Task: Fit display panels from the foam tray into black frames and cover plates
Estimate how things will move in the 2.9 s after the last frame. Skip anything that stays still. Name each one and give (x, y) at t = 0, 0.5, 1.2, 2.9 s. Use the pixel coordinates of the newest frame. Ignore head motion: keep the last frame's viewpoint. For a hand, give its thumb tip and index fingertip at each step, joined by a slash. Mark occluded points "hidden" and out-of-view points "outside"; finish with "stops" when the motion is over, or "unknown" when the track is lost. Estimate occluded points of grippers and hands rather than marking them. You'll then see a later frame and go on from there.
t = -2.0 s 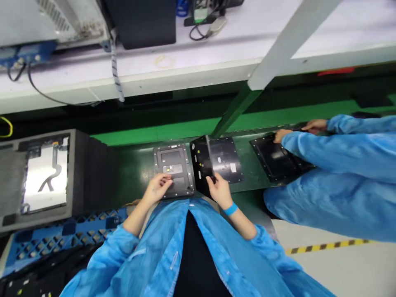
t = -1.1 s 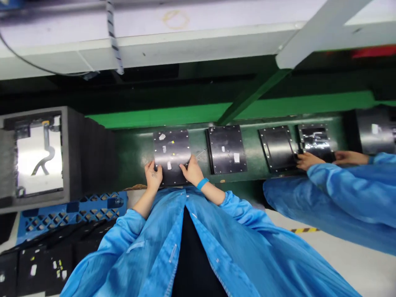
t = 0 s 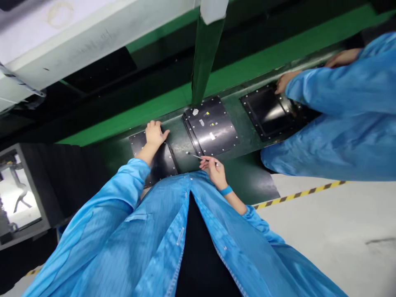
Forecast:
left hand: (170, 131)/(163, 124) (163, 131)/(160, 126) (163, 131)/(160, 127) (148, 166)/(143, 157)
right hand: (209, 156)/(200, 155) (188, 155)/(184, 155) (188, 153)/(182, 153) unknown

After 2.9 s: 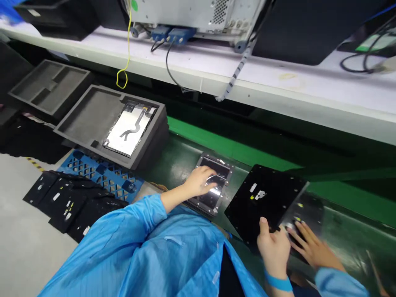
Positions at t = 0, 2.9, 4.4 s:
black cover plate with white labels and a yellow dot: hidden (257, 210) (272, 207)
black recessed frame: (210, 185) (210, 185) (265, 186)
glossy display panel: (212, 183) (97, 113) (97, 113)
left hand: (220, 187)/(219, 177) (196, 195)/(198, 190) (264, 214)/(258, 209)

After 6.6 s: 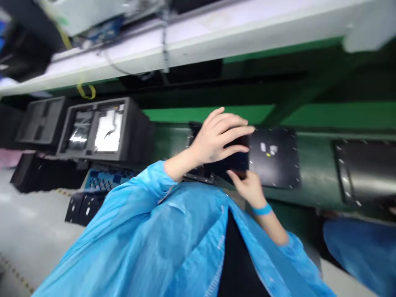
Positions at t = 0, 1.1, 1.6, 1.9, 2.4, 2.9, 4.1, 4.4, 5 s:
plain black cover plate: (226, 155) (220, 163) (219, 163) (220, 161) (203, 159) (197, 153) (278, 151) stops
silver-backed display panel with ribbon cable: hidden (77, 124) (74, 135) (69, 133) stops
left hand: (236, 149)/(235, 135) (77, 143)/(80, 129) (84, 127)/(83, 127) (81, 123)/(85, 120) (193, 157)/(189, 151) (188, 157)/(186, 153) (219, 143)/(214, 131) (218, 144)/(214, 133) (219, 146)/(213, 135)
right hand: (225, 172)/(225, 173) (226, 170)/(229, 175) (222, 164)/(223, 172) (229, 166)/(235, 179) (216, 164)/(220, 166) (209, 158)/(215, 159) (247, 183)/(238, 184) (237, 173)/(233, 172) (235, 170)/(228, 168)

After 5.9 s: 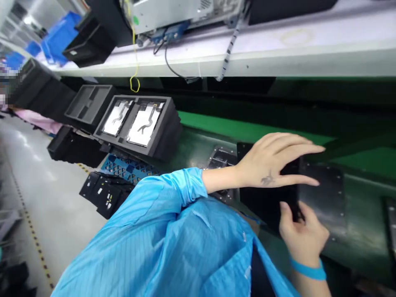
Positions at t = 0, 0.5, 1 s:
black cover plate with a small white label: (269, 191) (258, 201) (242, 179)
left hand: (314, 178)/(310, 158) (177, 178)/(177, 180) (107, 141)/(120, 134)
right hand: (282, 206)/(288, 205) (261, 201)/(267, 202) (236, 182)/(245, 184)

